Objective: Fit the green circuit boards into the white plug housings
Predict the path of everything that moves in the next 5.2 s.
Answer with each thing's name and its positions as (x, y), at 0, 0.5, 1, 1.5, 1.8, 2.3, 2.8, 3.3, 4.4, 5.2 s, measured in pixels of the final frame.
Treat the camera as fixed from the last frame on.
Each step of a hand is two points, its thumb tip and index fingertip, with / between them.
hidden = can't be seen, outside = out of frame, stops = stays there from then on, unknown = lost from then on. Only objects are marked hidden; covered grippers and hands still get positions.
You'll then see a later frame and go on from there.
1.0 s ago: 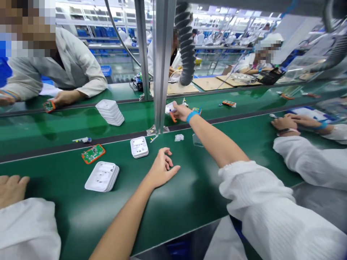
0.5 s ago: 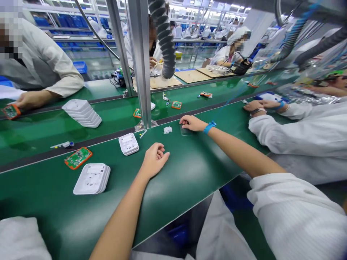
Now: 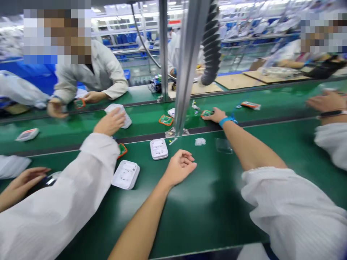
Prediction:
green circuit board with orange rim: (207, 114) (209, 134) (193, 199) (207, 194) (215, 193) (215, 193) (215, 192) (219, 193) (237, 209) (227, 192)
left hand: (198, 165)/(191, 157) (192, 161)/(200, 151) (195, 161)/(193, 161) (208, 166)/(200, 162) (206, 165)/(195, 158) (203, 165)/(198, 160) (202, 163)/(196, 158) (206, 165)/(199, 159) (218, 189)/(207, 173) (204, 168)/(198, 162)
right hand: (203, 118)/(211, 109) (199, 136)/(213, 115) (200, 174)/(204, 148) (209, 160)/(208, 157) (208, 156)/(203, 149) (206, 157)/(203, 148) (209, 163)/(206, 154) (210, 161)/(210, 154) (218, 181)/(211, 177) (207, 162)/(205, 163)

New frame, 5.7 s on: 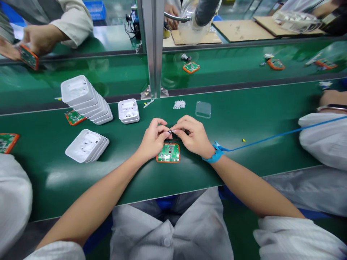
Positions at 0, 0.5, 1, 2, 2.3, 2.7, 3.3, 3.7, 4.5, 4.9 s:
green circuit board with orange rim: (169, 152) (169, 155) (175, 156) (175, 167) (175, 151) (181, 149) (183, 153) (188, 150) (200, 134) (200, 134)
white plug housing: (128, 110) (128, 110) (129, 108) (148, 122) (166, 126) (166, 135) (167, 139) (172, 135) (169, 132) (170, 132)
left hand: (171, 134)/(166, 126) (171, 136)/(166, 127) (141, 115)/(132, 101) (146, 117)/(143, 117) (164, 134)/(160, 115) (166, 135)/(164, 118) (169, 129)/(163, 129) (177, 149)/(172, 123) (174, 150)/(168, 123) (175, 151)/(168, 124)
right hand: (175, 129)/(171, 132) (174, 131)/(168, 135) (174, 134)/(172, 135) (163, 143)/(160, 139) (170, 129)/(168, 123) (173, 128)/(169, 123) (172, 132)/(168, 133) (176, 129)/(174, 130) (172, 131)/(169, 134) (172, 131)/(171, 136)

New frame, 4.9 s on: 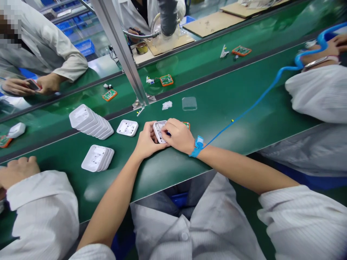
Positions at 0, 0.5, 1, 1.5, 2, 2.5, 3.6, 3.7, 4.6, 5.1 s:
green circuit board with orange rim: (186, 126) (186, 126) (184, 128) (182, 130) (181, 132) (149, 89) (115, 100) (110, 102) stops
white plug housing: (160, 131) (160, 133) (160, 130) (159, 130) (160, 131) (146, 79) (117, 91) (113, 93) stops
green circuit board with orange rim: (166, 80) (166, 80) (166, 80) (166, 80) (166, 80) (166, 80) (110, 107) (133, 118) (159, 142) (162, 149)
left hand: (170, 147)/(159, 125) (170, 146)/(159, 126) (167, 143)/(155, 123) (168, 143)/(156, 124) (165, 143)/(159, 120) (162, 133)/(157, 125) (134, 126)/(134, 118) (129, 123)/(134, 120) (158, 127)/(151, 123) (159, 130)/(157, 121)
right hand: (163, 130)/(164, 135) (162, 131)/(164, 136) (164, 129)/(164, 130) (165, 130)/(163, 131) (167, 136)/(161, 126) (138, 67)/(143, 67) (123, 115)/(116, 87) (138, 126)/(133, 99) (159, 118)/(159, 109) (160, 132)/(167, 126)

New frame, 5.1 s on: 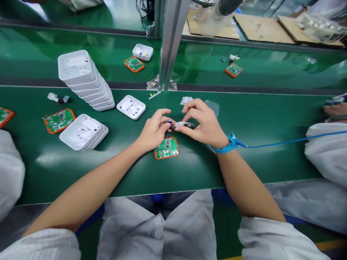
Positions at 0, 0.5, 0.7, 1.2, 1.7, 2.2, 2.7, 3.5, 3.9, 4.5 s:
green circuit board with orange rim: (166, 148) (164, 149) (165, 151) (164, 149) (165, 151) (163, 151) (177, 146) (181, 139) (182, 144) hidden
white plug housing: (131, 107) (131, 107) (131, 107) (131, 107) (131, 107) (131, 107) (136, 104) (167, 118) (166, 130) (167, 124)
left hand: (171, 124)/(172, 113) (173, 127)/(173, 119) (174, 128)/(175, 120) (173, 126)/(172, 120) (169, 130)/(169, 120) (169, 129)/(171, 122) (138, 108)/(128, 92) (171, 130)/(161, 109) (173, 122)/(167, 112) (178, 141)/(169, 113)
right hand: (175, 129)/(184, 124) (190, 130)/(180, 125) (181, 120)/(176, 112) (177, 120)/(174, 123) (175, 123)/(171, 127) (171, 124)/(168, 129) (179, 130)/(187, 123) (182, 115)/(180, 113) (175, 122)/(170, 124) (171, 126)/(170, 124)

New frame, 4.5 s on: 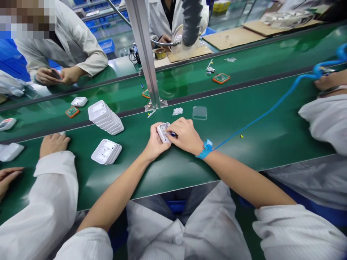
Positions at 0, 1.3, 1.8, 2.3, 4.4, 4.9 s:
white plug housing: (164, 133) (161, 132) (164, 136) (166, 139) (163, 76) (157, 82)
green circuit board with orange rim: (221, 78) (221, 78) (221, 78) (221, 78) hidden (168, 150)
right hand: (167, 134)/(166, 132) (170, 135)/(168, 135) (169, 140)/(169, 139) (167, 140)/(168, 131) (161, 85)/(170, 72) (161, 144)/(167, 119)

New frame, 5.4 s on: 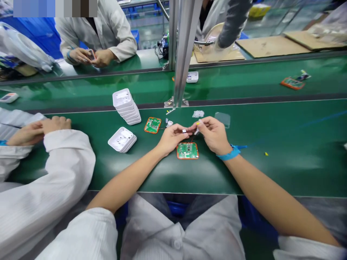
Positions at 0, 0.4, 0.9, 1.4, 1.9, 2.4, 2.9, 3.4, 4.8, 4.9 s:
green circuit board with orange rim: (188, 151) (188, 151) (188, 150) (195, 147) (193, 152) (191, 154) (182, 155) (193, 152) (187, 160) (185, 160)
left hand: (192, 135)/(187, 131) (199, 144)/(195, 141) (196, 140)/(194, 138) (193, 137)/(190, 134) (191, 136)/(186, 133) (193, 139)/(190, 136) (192, 141)/(188, 141) (191, 140)/(186, 142) (147, 134)/(140, 123) (133, 137)/(119, 121)
right hand: (196, 123)/(196, 123) (196, 126)/(195, 126) (200, 123)/(202, 125) (192, 129)/(190, 131) (188, 132)/(188, 132) (189, 133)/(189, 135) (192, 135)/(191, 141) (187, 135)/(188, 138) (186, 142)/(186, 140) (189, 143)/(191, 138)

